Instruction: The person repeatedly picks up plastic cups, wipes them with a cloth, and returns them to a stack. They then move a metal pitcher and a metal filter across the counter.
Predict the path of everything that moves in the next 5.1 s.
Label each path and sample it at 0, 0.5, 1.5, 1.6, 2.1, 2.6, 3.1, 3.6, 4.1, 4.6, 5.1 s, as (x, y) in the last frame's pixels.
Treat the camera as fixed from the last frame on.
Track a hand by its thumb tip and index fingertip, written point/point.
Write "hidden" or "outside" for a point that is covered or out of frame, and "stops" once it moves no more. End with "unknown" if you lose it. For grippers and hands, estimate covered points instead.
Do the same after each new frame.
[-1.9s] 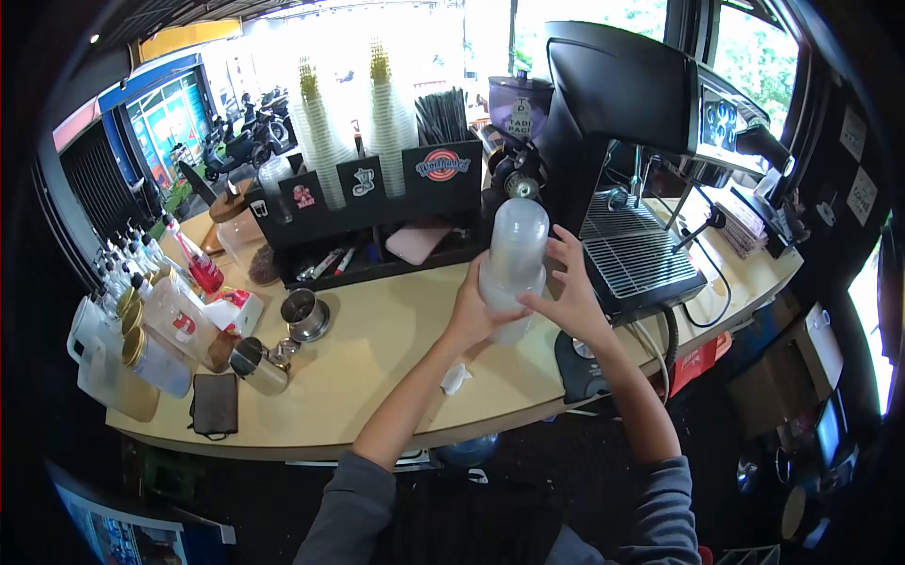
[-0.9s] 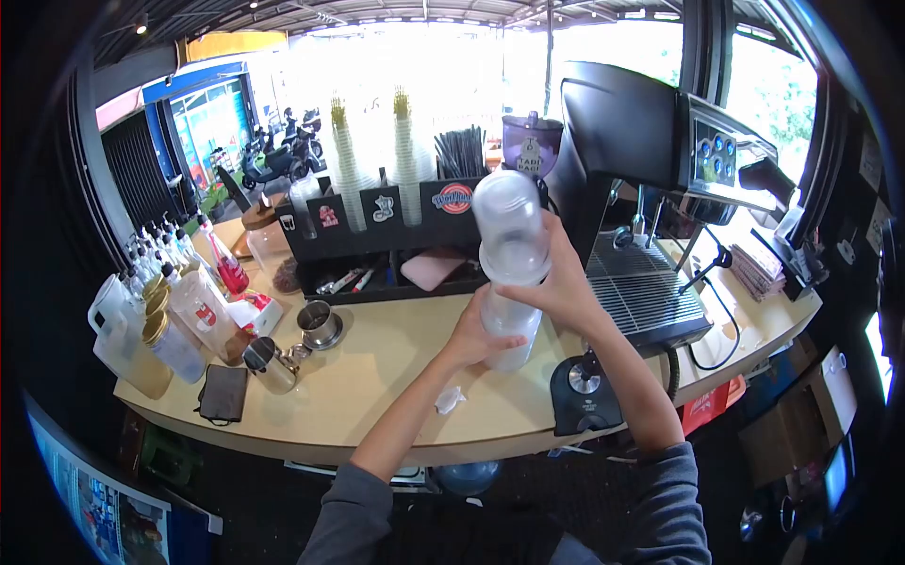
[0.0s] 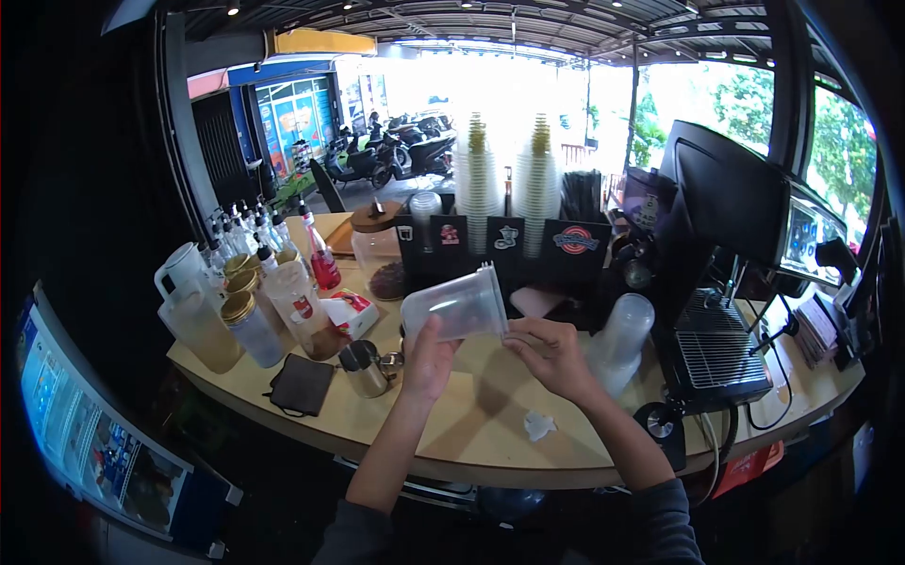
clear plastic cups: (455, 307) (392, 256) (417, 207) (416, 208) (424, 213) stops
clear plastic cups: (626, 328) (626, 328) (626, 328) (626, 328) (626, 328) (626, 328) (622, 335) (623, 336) (622, 336) (634, 322) (610, 291)
left hand: (430, 311)/(441, 290) (415, 286)/(376, 236) (405, 245)/(401, 211) (405, 246)/(401, 212) (453, 308)/(455, 280) (604, 389)/(591, 321) (622, 379)/(612, 330) (621, 375)/(612, 332) (617, 377)/(611, 332) (618, 379)/(610, 333) (600, 356)/(574, 293)
right hand: (508, 343)/(505, 323) (396, 283)/(394, 234) (413, 212)/(411, 183) (411, 212)/(411, 184) (436, 252)/(448, 253) (644, 334)/(680, 307) (597, 371)/(645, 318) (595, 372)/(635, 326) (596, 367)/(635, 326) (603, 352)/(640, 311) (613, 329)/(640, 266)

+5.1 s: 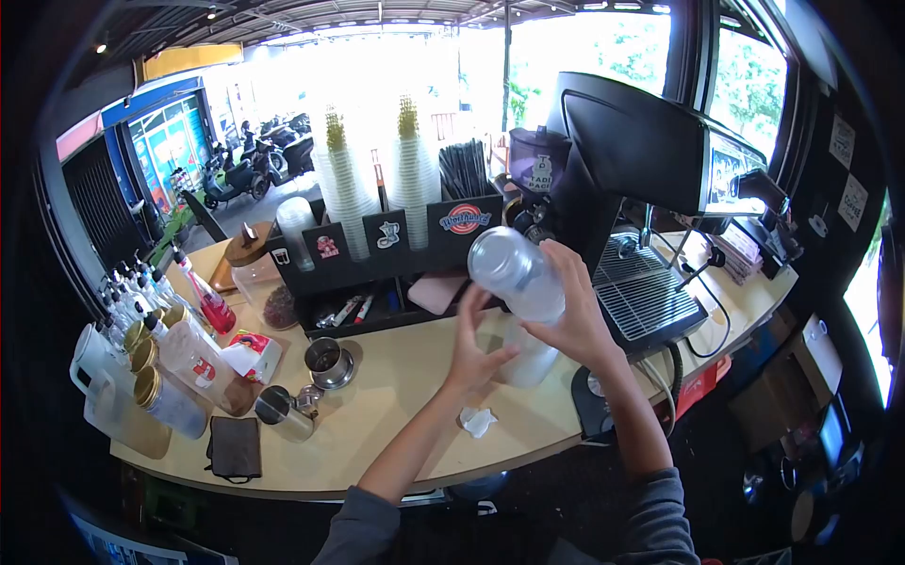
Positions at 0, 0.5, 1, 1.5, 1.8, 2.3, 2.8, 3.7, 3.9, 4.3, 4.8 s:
clear plastic cups: (516, 274) (394, 325) (359, 340) (362, 347) (337, 344) (288, 261) (286, 195) (294, 223) stops
left hand: (521, 345)/(475, 280) (380, 345)/(347, 305) (327, 370)/(300, 336) (355, 358)/(324, 329) (338, 350)/(329, 325) (306, 312)/(244, 270) (295, 271)/(267, 232) (294, 274)/(267, 233) (287, 274)/(269, 235) (417, 322)/(406, 299) (549, 369)/(522, 311)
right hand: (529, 314)/(545, 242) (449, 368)/(428, 334) (425, 333)/(413, 322) (408, 362)/(396, 354) (378, 387)/(374, 363) (287, 280)/(278, 221) (265, 194)/(259, 154) (280, 225)/(281, 190) (282, 228)/(283, 193) (429, 298)/(430, 290) (551, 354)/(574, 294)

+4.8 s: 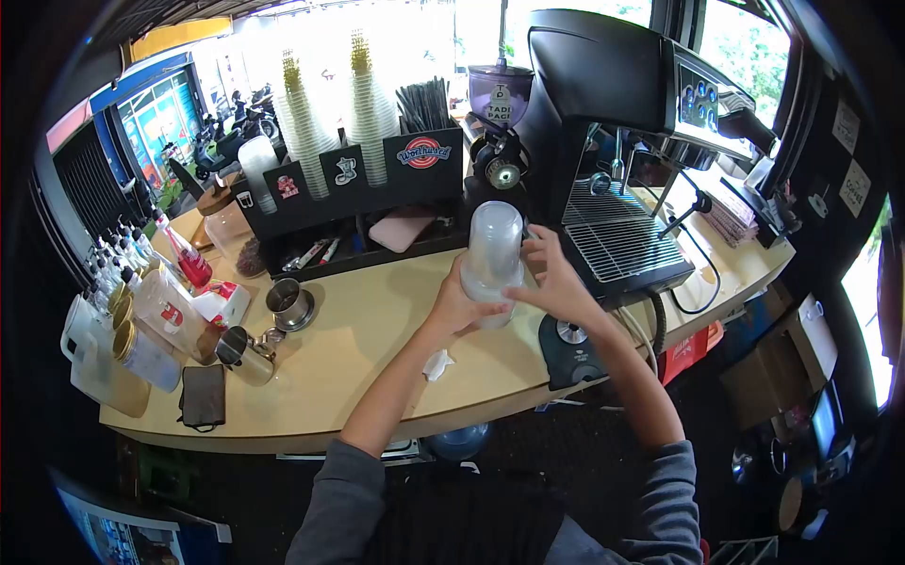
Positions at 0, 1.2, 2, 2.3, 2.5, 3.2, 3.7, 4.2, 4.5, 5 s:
clear plastic cups: (495, 247) (493, 205) (363, 240) (286, 257) (261, 248) (252, 142) (259, 156) stops
left hand: (509, 307)/(481, 245) (507, 306)/(478, 251) (351, 264)/(322, 229) (291, 266)/(251, 235) (284, 265)/(230, 216) (253, 210)/(232, 177) (254, 215)/(232, 177) (254, 211)/(233, 178) (314, 220)/(293, 194) (491, 296)/(456, 237)
right hand: (507, 287)/(534, 223) (495, 262)/(511, 186) (433, 250)/(426, 203) (330, 266)/(323, 214) (261, 286)/(246, 219) (226, 141)/(224, 109) (239, 163)/(242, 133) (238, 156)/(245, 122) (282, 184)/(295, 182) (486, 258)/(525, 211)

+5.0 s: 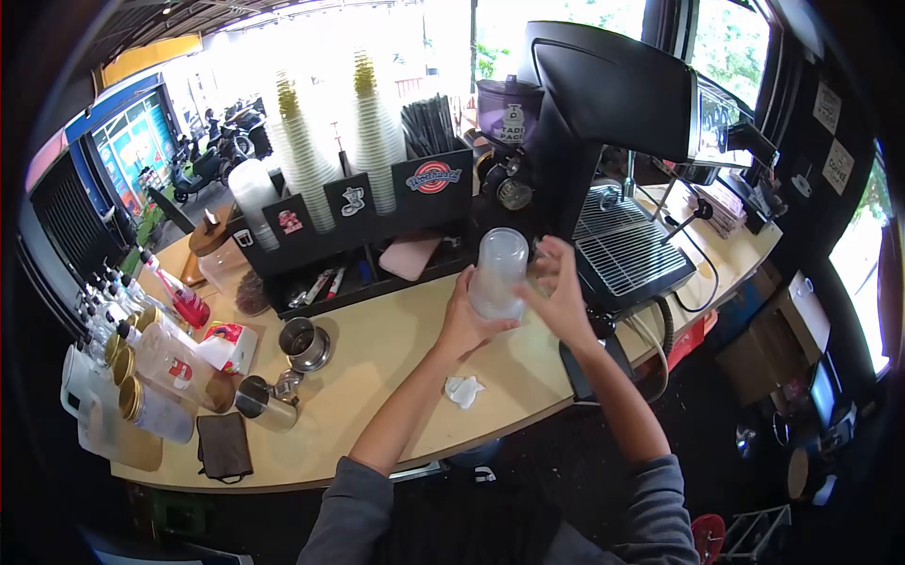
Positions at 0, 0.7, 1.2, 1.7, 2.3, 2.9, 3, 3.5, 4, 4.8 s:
clear plastic cups: (499, 270) (500, 271) (500, 234) (395, 265) (199, 173) (246, 180) (249, 183) (245, 191) (249, 185) (249, 185)
clear plastic cups: hidden hidden hidden (506, 262) (506, 262) (506, 262) (506, 262) (506, 262) (506, 262) (501, 280)
left hand: (516, 322)/(474, 263) (511, 314)/(487, 274) (514, 324)/(483, 271) (427, 286)/(368, 233) (236, 251)/(187, 223) (255, 256)/(226, 216) (254, 253)/(225, 215) (251, 254)/(224, 219) (389, 307)/(380, 270) (504, 327)/(482, 279)
right hand: (514, 288)/(547, 237) (485, 319)/(508, 258) (495, 284)/(520, 214) (432, 297)/(417, 216) (206, 184)/(192, 126) (222, 182)/(220, 153) (227, 187)/(226, 156) (228, 196)/(229, 156) (333, 250)/(335, 238) (485, 323)/(512, 262)

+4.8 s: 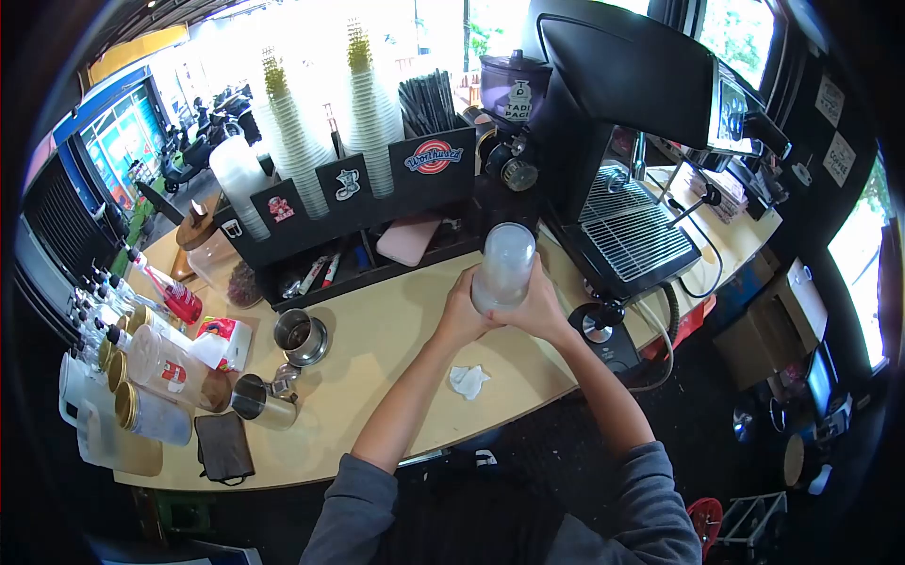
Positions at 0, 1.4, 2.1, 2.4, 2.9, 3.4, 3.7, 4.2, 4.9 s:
clear plastic cups: (506, 266) (440, 256) (296, 324) (245, 312) (191, 147) (233, 158) stops
left hand: (510, 314)/(486, 263) (443, 289)/(379, 231) (283, 340)/(257, 304) (272, 316)/(192, 302) (227, 241)/(193, 206) (231, 235)/(217, 205) (233, 236)/(216, 204) (257, 234)/(236, 201) (516, 325)/(476, 268)
right hand: (491, 312)/(519, 246) (477, 287)/(497, 199) (344, 341)/(327, 323) (280, 357)/(256, 279) (184, 148)/(175, 90) (201, 158)/(201, 125) (210, 170)/(213, 136) (217, 178)/(211, 145) (519, 285)/(543, 230)

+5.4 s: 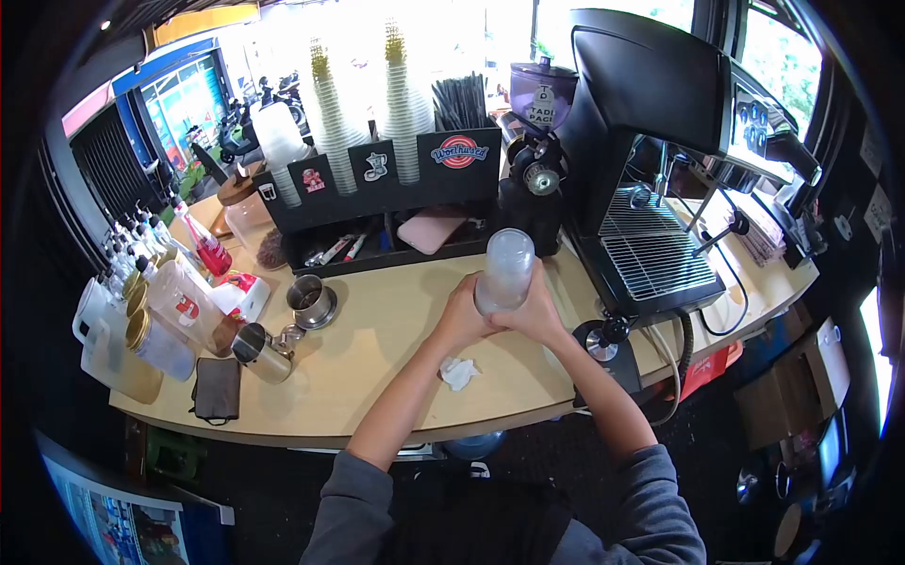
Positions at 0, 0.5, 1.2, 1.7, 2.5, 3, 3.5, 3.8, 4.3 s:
clear plastic cups: (506, 270) (503, 269) (518, 261) (520, 218) (398, 305) (390, 321) (328, 285) (281, 247) (243, 105)
left hand: (513, 321)/(493, 273) (510, 321)/(486, 270) (515, 328)/(496, 273) (508, 313)/(480, 257) (371, 315)/(344, 291) (383, 329)/(350, 298) (337, 292)/(307, 261) (315, 263)/(260, 218) (283, 201)/(259, 163)
right hand: (491, 313)/(522, 251) (489, 314)/(522, 251) (499, 306)/(530, 257) (514, 259)/(557, 199) (457, 307)/(443, 291) (442, 337)/(433, 320) (379, 322)/(385, 281) (278, 275)/(271, 202) (229, 97)/(232, 58)

